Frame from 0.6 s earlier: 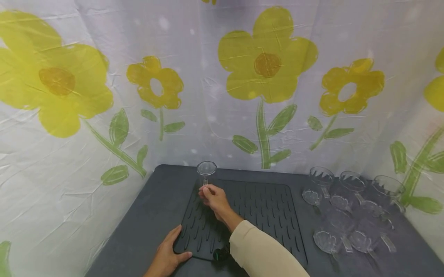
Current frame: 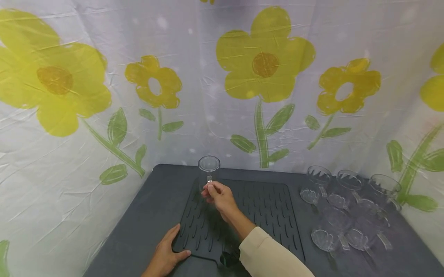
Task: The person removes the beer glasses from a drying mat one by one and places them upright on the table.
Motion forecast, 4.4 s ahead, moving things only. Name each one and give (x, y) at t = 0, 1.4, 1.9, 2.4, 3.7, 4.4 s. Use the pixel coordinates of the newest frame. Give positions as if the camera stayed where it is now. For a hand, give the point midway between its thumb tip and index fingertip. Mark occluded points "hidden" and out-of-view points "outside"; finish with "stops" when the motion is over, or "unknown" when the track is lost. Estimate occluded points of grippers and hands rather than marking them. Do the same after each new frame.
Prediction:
clear beer mug with handle: (210, 172) (230, 185) (244, 193) (259, 200) (277, 202) (281, 205)
left hand: (182, 236) (182, 237) (182, 237) (182, 237) (183, 235) (210, 207)
right hand: (202, 187) (223, 205) (237, 212) (254, 217) (268, 225) (264, 233)

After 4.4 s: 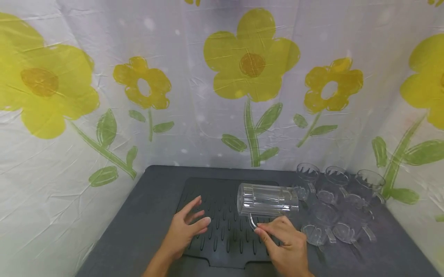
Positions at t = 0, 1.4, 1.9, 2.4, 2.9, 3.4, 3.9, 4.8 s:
clear beer mug with handle: (268, 201) (257, 211) (255, 209) (255, 206) (255, 204) (254, 204) (253, 206) (264, 201)
left hand: (200, 206) (232, 202) (229, 201) (229, 202) (232, 208) (233, 212) (234, 214) (216, 208)
right hand: (251, 229) (245, 239) (275, 223) (261, 229) (268, 220) (263, 218) (257, 223) (264, 224)

